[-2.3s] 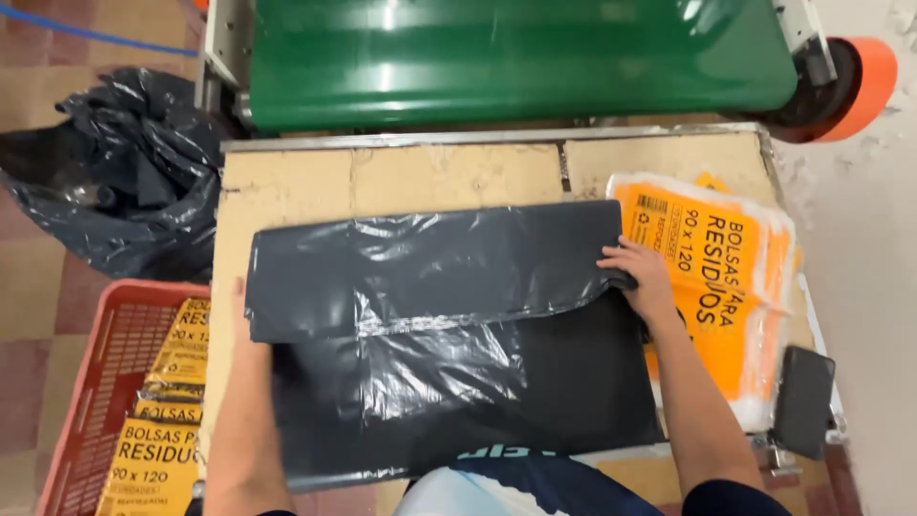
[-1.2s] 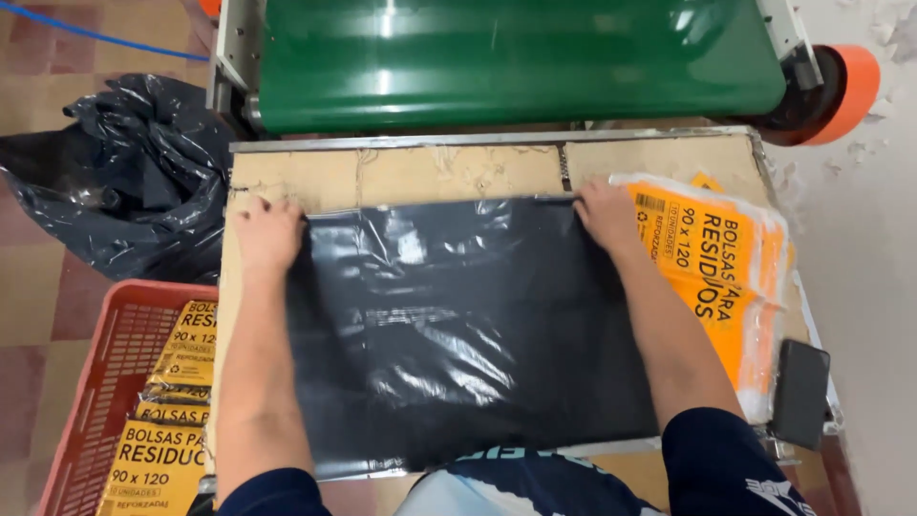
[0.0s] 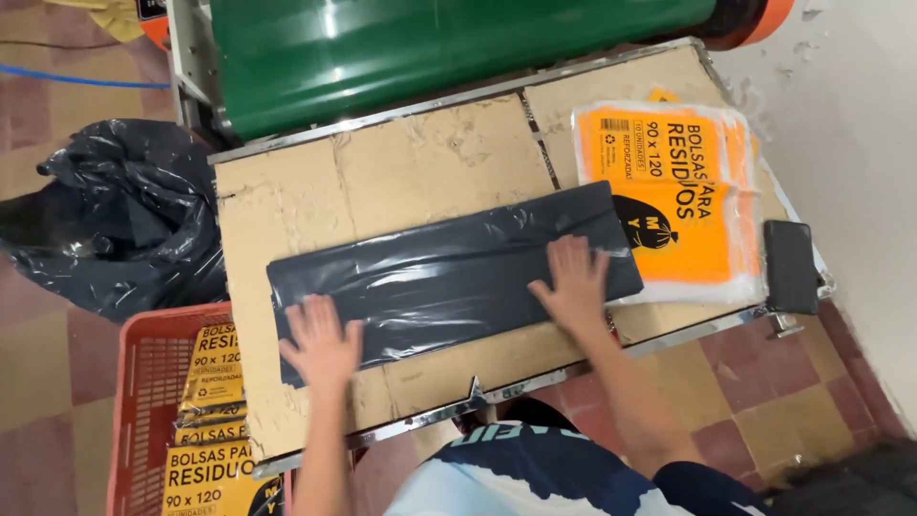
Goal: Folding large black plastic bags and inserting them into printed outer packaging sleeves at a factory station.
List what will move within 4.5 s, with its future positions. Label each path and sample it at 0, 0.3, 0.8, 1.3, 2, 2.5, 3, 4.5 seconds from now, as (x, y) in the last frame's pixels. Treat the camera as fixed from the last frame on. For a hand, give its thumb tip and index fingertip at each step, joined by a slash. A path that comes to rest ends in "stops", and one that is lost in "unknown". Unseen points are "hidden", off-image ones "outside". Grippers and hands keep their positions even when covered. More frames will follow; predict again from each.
stack of black plastic bags: (453, 281) (455, 294) (455, 289) (473, 332) (506, 290) (639, 297) (882, 400) (668, 210)
orange printed packaging sleeve: (659, 198) (659, 198) (659, 198) (659, 198) (659, 198) (659, 198) (653, 208) (444, 225)
left hand: (363, 327)/(333, 300) (442, 283)/(432, 249) (376, 375)/(367, 347) (436, 305)/(440, 319) (478, 260)/(456, 242) (648, 308)/(659, 293) (629, 291)/(628, 276) (473, 309)/(468, 304)
right hand: (528, 286)/(548, 246) (449, 272)/(454, 237) (460, 339)/(456, 301) (486, 365)/(485, 373) (565, 369)/(567, 362) (706, 340)/(717, 283) outside (718, 244)/(732, 230)

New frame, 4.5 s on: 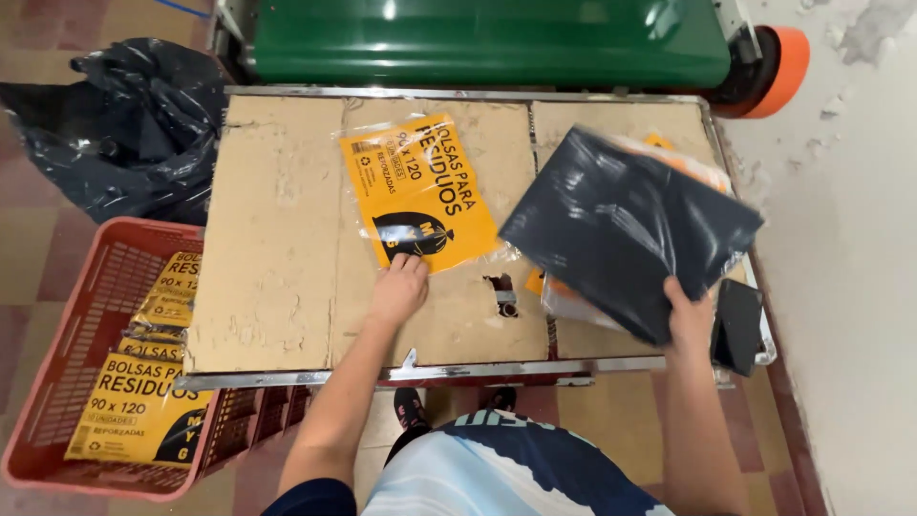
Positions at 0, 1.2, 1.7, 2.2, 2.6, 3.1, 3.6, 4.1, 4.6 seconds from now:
stack of black plastic bags: (628, 232) (415, 310) (420, 325) (447, 365) (401, 318) (233, 406) hidden hidden hidden
orange printed packaging sleeve: (418, 193) (411, 188) (404, 201) (418, 280) (405, 269) (311, 333) (132, 300) (161, 281) (161, 281)
left hand: (424, 279)/(421, 274) (351, 267)/(347, 264) (352, 303)/(349, 303) (388, 397)/(386, 400) (427, 396)/(359, 369) (202, 455)/(183, 445) (71, 345)/(74, 344) (277, 316)/(276, 316) (362, 311)/(362, 311)
right hand: (664, 274)/(682, 266) (474, 314)/(475, 321) (476, 262)/(480, 272) (503, 330)/(513, 339) (465, 262)/(475, 279) (324, 343)/(317, 351) (350, 261)/(343, 270) (408, 296)/(416, 303) (530, 245)/(531, 240)

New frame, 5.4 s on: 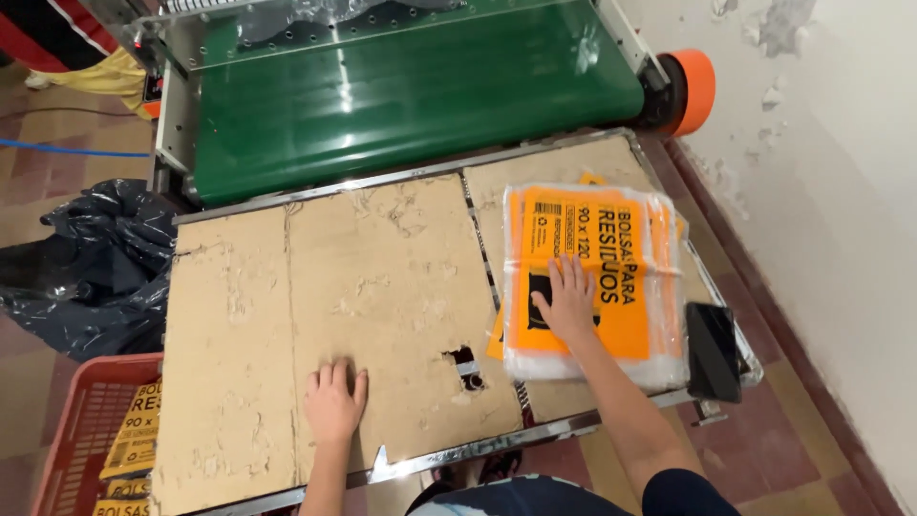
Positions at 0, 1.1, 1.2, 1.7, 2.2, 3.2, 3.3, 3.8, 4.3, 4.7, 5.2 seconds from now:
stack of black plastic bags: (337, 14) (342, 111) (340, 124) (325, 224) (378, 426) (344, 287) (343, 289) (333, 318) (367, 289) (375, 284) (363, 315)
left hand: (361, 371)/(345, 362) (320, 186)/(344, 191) (320, 194)/(337, 196) (275, 346)/(278, 331) outside (229, 415)/(232, 429) (227, 427)/(229, 448) (349, 358)/(342, 338) (375, 285)/(360, 256) (384, 280)/(370, 255) (331, 286)/(319, 259)
right hand: (533, 291)/(553, 258) (513, 309)/(538, 285) (512, 310)/(536, 285) (507, 296)/(542, 260) (582, 472)/(575, 465) (558, 323)/(570, 333) (563, 341)/(576, 345) (403, 362)/(398, 333) (407, 263)/(404, 235) (475, 182)/(508, 172) (502, 223)/(508, 211)

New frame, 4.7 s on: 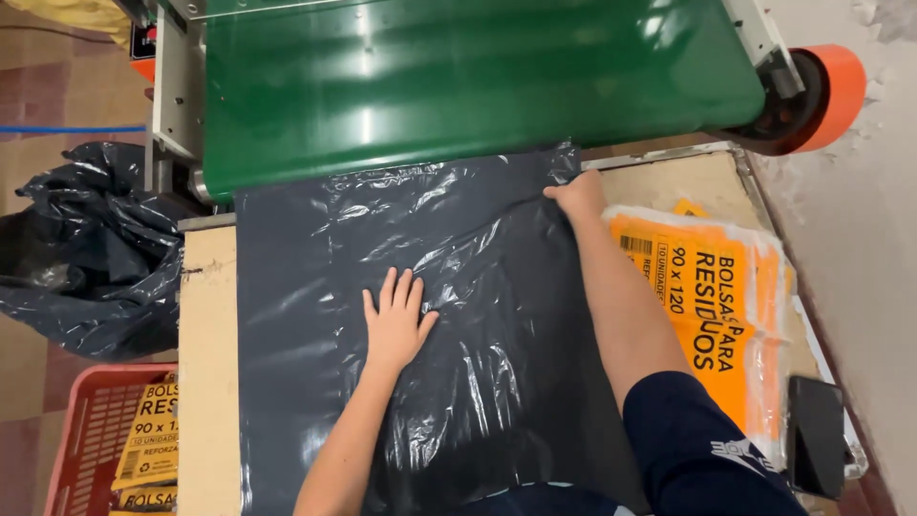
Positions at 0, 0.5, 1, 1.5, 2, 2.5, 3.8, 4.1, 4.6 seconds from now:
stack of black plastic bags: (430, 330) (434, 390) (438, 403) (435, 400) (436, 365) (418, 390) (432, 393) (434, 390) (433, 432)
left hand: (434, 314)/(418, 282) (370, 313)/(356, 277) (233, 356)/(240, 323) (365, 311)/(348, 277) (254, 290)/(247, 276) (272, 481)/(265, 463) (319, 415)/(280, 374) (319, 464)/(316, 441) (407, 427)/(409, 422)
right hand: (541, 192)/(580, 182) (591, 271)/(601, 258) (631, 292)/(613, 289) (494, 289)/(500, 252) (565, 228)/(570, 218) (584, 431)/(560, 404) (511, 342)/(541, 304) (389, 472)/(383, 420) (452, 471)/(453, 463)

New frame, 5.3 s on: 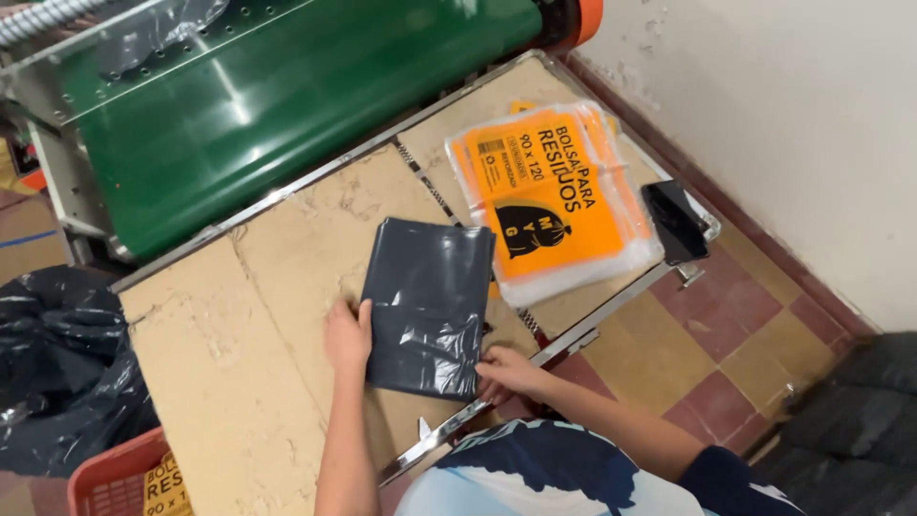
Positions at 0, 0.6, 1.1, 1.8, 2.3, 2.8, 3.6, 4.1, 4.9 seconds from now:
stack of black plastic bags: (427, 308) (497, 289) (754, 273) (665, 307) (527, 186) (575, 230) (580, 245) (524, 313) (436, 337)
orange printed packaging sleeve: (545, 198) (545, 198) (541, 198) (563, 187) (431, 229) (398, 262) (328, 277) (315, 309) (301, 297)
left hand: (367, 300)/(351, 300) (510, 296)/(507, 278) (533, 273)/(539, 262) (527, 200)/(529, 212) (412, 318)/(411, 316) (404, 325)/(400, 324) (389, 316)/(386, 316) (406, 307)/(378, 308) (349, 383)/(343, 378)
right hand: (475, 362)/(479, 361) (569, 282)/(554, 238) (828, 299)/(829, 286) (731, 305)/(720, 299) (545, 201)/(548, 196) (622, 233)/(628, 220) (641, 250)/(638, 240) (576, 283)/(572, 273) (502, 361)/(507, 365)

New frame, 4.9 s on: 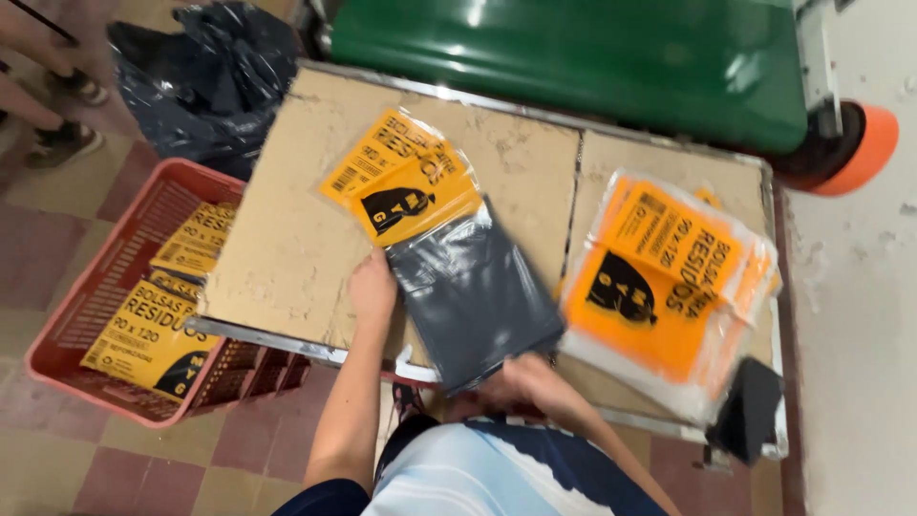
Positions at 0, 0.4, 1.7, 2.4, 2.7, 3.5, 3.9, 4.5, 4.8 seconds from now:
stack of black plastic bags: (473, 298) (444, 314) (437, 365) (292, 325) (81, 291) hidden hidden hidden hidden
orange printed packaging sleeve: (405, 179) (421, 181) (443, 276) (348, 305) (146, 286) (194, 224) stops
left hand: (380, 269)/(380, 262) (368, 261)/(368, 259) (362, 391)/(352, 396) (219, 369)/(227, 344) (27, 346)/(19, 317) (313, 244)/(312, 245) (355, 274)/(355, 278) (432, 300)/(431, 301) (465, 283)/(464, 281)
right hand: (508, 362)/(506, 369) (500, 244)/(501, 242) (501, 351)/(508, 364) (297, 354)/(295, 380) (378, 280)/(375, 289) (476, 311)/(477, 317) (505, 322)/(504, 330) (588, 283)/(597, 262) (598, 300)/(606, 277)

